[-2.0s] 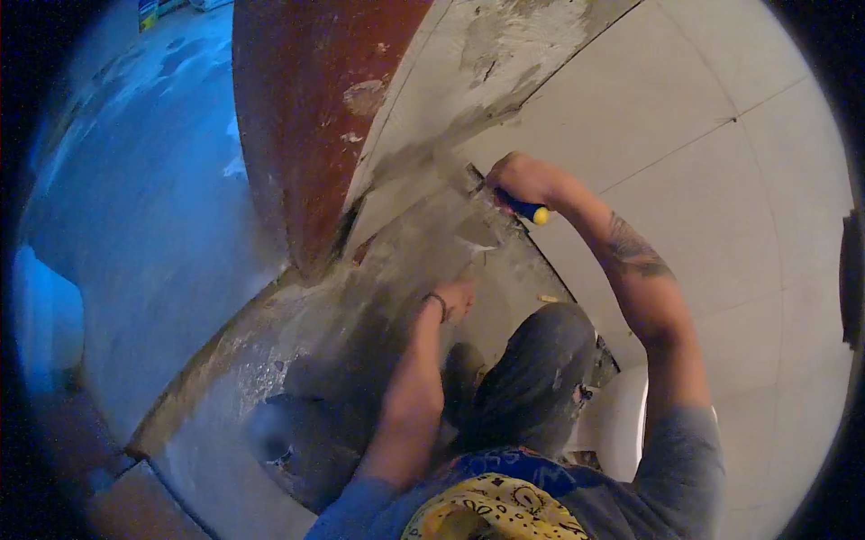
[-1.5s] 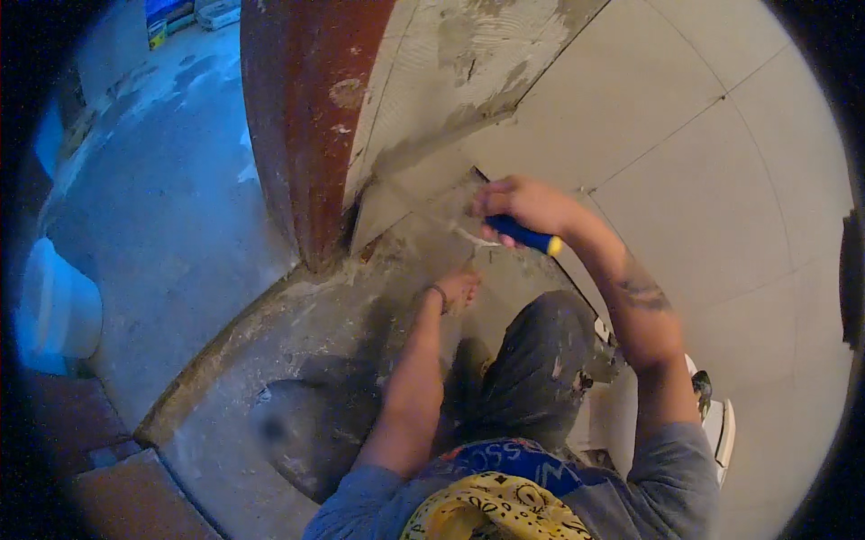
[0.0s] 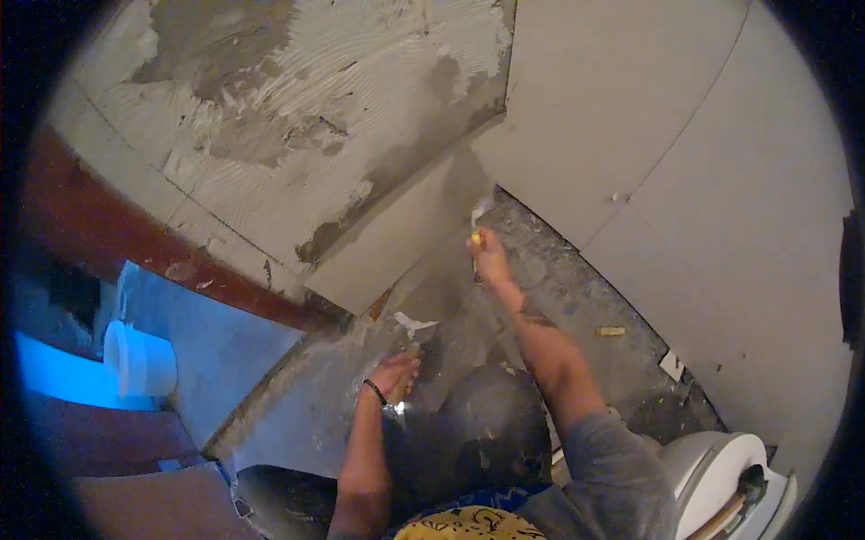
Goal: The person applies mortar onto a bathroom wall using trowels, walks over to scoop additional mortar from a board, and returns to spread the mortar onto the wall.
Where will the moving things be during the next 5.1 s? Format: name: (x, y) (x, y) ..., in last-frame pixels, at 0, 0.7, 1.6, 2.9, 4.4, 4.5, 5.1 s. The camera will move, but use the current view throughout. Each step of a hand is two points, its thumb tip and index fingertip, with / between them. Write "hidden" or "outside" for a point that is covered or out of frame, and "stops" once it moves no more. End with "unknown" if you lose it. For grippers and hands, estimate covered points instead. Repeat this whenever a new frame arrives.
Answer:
pointed trowel with blue and yellow handle: (476, 213) (485, 302) (558, 220) (427, 204) (523, 305) (530, 308) (577, 396)
wide trowel with wooden handle: (414, 328) (430, 310) (447, 277) (474, 290) (436, 292) (431, 293) (246, 452)
left hand: (416, 359)/(418, 356) (424, 344)/(434, 336) (445, 308)/(455, 299) (480, 326)/(481, 334) (426, 333)/(445, 317) (423, 334)/(444, 319) (249, 493)/(257, 488)
right hand: (470, 238)/(477, 229) (511, 314)/(507, 316) (563, 252)/(566, 242) (436, 193)/(453, 201) (542, 317)/(540, 321) (551, 329)/(549, 334) (566, 415)/(571, 421)

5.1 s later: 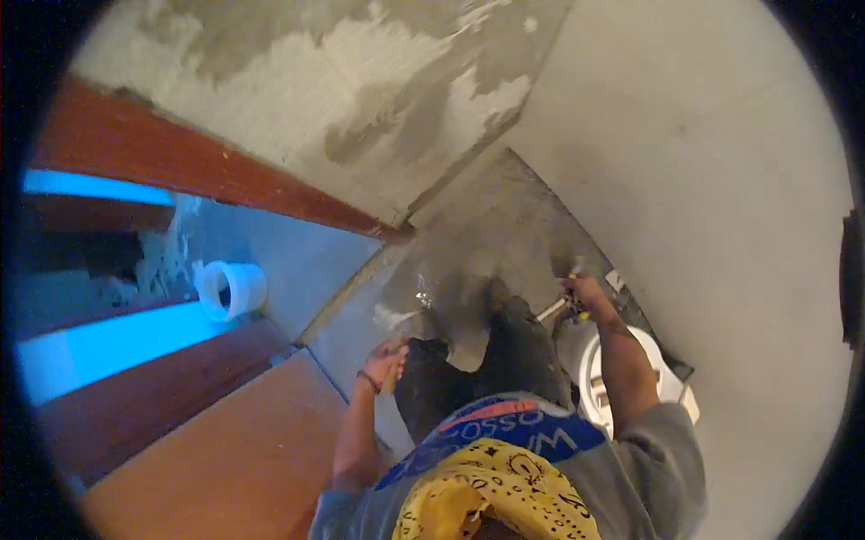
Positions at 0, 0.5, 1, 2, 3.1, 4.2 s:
pointed trowel with blue and yellow handle: (570, 270) (532, 297) (475, 332) hidden (133, 266) (182, 341)
wide trowel with wooden handle: (396, 321) (295, 395) (211, 342) hidden (159, 323) (212, 379)
left hand: (404, 347)/(404, 344) (321, 382)/(330, 391) (232, 335)/(238, 341) (195, 253)/(204, 256) (152, 304)/(152, 307) (206, 369)/(212, 367)
right hand: (565, 280)/(568, 283) (534, 312)/(537, 315) (454, 314)/(461, 315) (310, 112)/(316, 107) (135, 257)/(135, 254) (180, 334)/(182, 339)

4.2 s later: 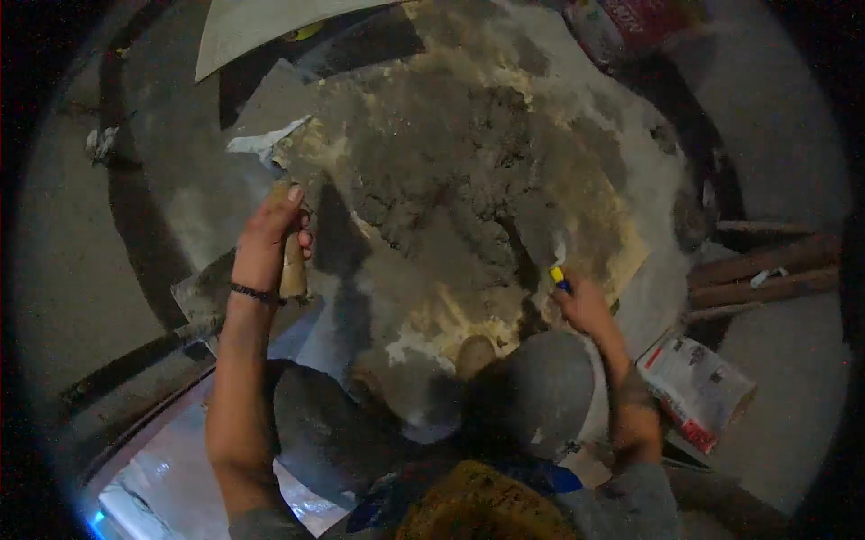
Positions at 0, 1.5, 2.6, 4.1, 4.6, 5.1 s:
pointed trowel with blue and yellow handle: (554, 256) (540, 225) (507, 215) (526, 269) (559, 211) (615, 167)
wide trowel with wooden handle: (273, 148) (234, 181) (371, 198) (445, 210) (461, 223) (457, 232)
left hand: (298, 184)/(302, 191) (272, 217)/(274, 229) (381, 232)/(373, 238) (439, 258)/(437, 235) (448, 255)/(438, 222) (443, 264)/(435, 234)
right hand: (554, 282)/(556, 263) (542, 252)/(551, 231) (506, 227)/(500, 221) (517, 292)/(514, 279) (579, 249)/(587, 234) (618, 200)/(630, 191)

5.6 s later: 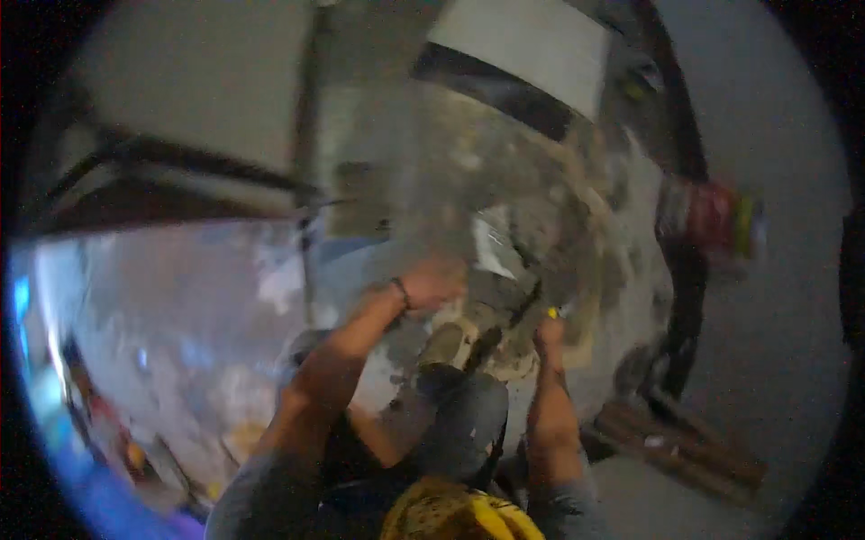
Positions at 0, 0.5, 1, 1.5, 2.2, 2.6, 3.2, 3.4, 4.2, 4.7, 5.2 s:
pointed trowel with blue and yellow handle: (557, 304) (608, 296) (60, 318) hidden hidden hidden hidden hidden hidden (73, 160) (70, 170)
wide trowel with wooden handle: (489, 256) (233, 441) (58, 391) hidden hidden hidden hidden hidden (78, 140) (105, 172) (113, 172)
left hand: (460, 294)/(464, 279) (253, 505)/(247, 461) (79, 440)/(82, 433) unknown
right hand: (540, 319)/(546, 319) (584, 312)/(591, 310) (61, 342)/(82, 350) unknown

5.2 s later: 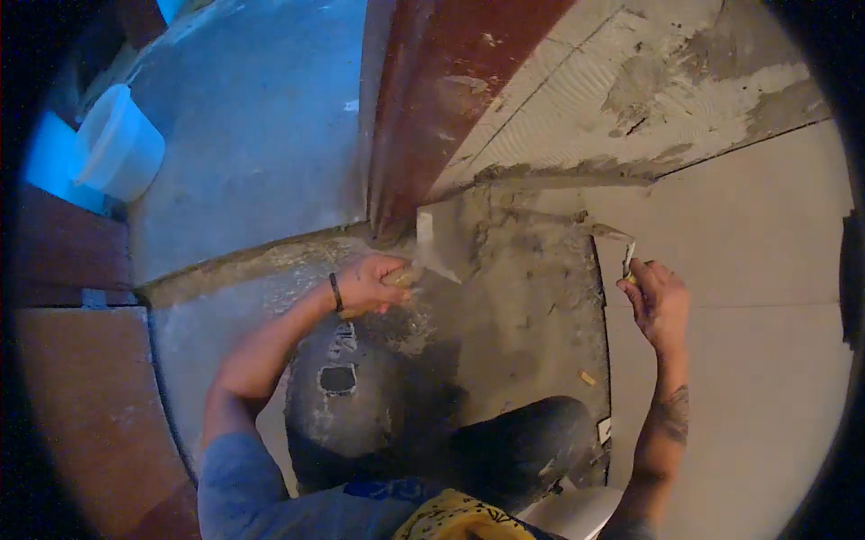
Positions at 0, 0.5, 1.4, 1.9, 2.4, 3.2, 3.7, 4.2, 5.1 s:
pointed trowel with blue and yellow handle: (622, 243) (590, 195) (598, 183) (588, 186) (586, 173) (600, 178) (611, 196) (546, 305) (577, 204)
wide trowel with wooden handle: (432, 256) (429, 257) (442, 253) (449, 258) (456, 269) (452, 272) (455, 277) (415, 293) (367, 297)
left hand: (410, 294)/(406, 287) (403, 302)/(409, 292) (413, 304)/(426, 292) (419, 304)/(409, 305) (423, 314)/(421, 310) (421, 315)/(416, 309) (421, 317)/(415, 313) (397, 329)/(400, 321) (363, 343)/(367, 324)
right hand: (625, 281)/(635, 262) (610, 232)/(616, 213) (617, 222)/(624, 205) (612, 225)/(617, 206) (608, 212)/(613, 194) (619, 219)/(625, 204) (618, 251)/(625, 235) (575, 329)/(567, 335) (590, 239)/(596, 225)

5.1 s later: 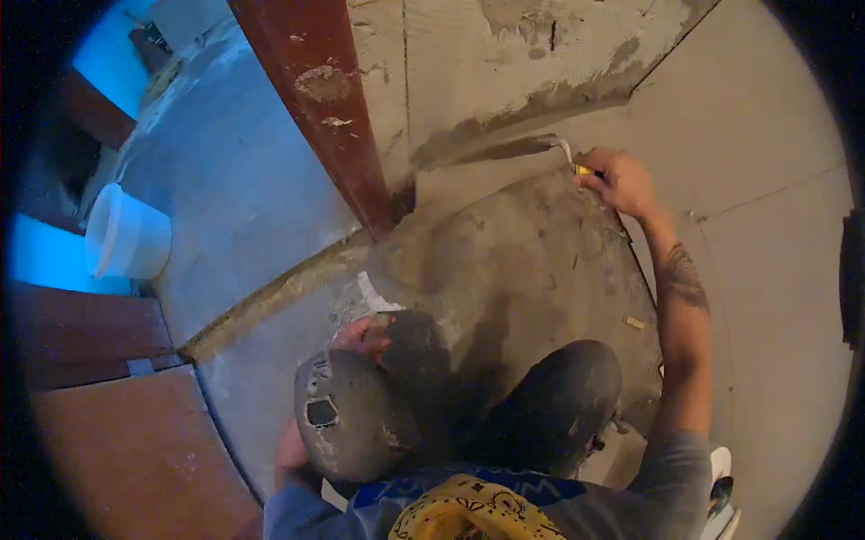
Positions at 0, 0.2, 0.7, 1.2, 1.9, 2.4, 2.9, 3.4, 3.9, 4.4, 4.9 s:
pointed trowel with blue and yellow handle: (554, 144) (551, 122) (559, 151) (517, 221) (472, 236) (545, 267) (522, 168) (508, 146) (499, 117) (520, 125) (541, 184)
wide trowel with wooden handle: (381, 294) (385, 297) (397, 295) (428, 298) (436, 277) (422, 256) (404, 284) (407, 292) (405, 296) (405, 296) (395, 305)
left hand: (387, 338)/(390, 319) (394, 340)/(396, 320) (405, 336)/(409, 319) (422, 340)/(421, 315) (426, 330)/(428, 314) (421, 305)/(428, 296) (407, 326)/(415, 308) (409, 335)/(415, 314) (408, 338)/(413, 315) (405, 338)/(411, 314) (402, 343)/(403, 318)
right hand: (579, 176)/(581, 159) (580, 149)/(582, 133) (593, 169)/(603, 168) (538, 204)/(542, 229) (489, 216)/(494, 246) (581, 279)/(584, 288) (556, 202)/(562, 186) (542, 179)/(551, 162) (544, 146)/(549, 131) (563, 163)/(567, 148) (554, 207)/(559, 192)

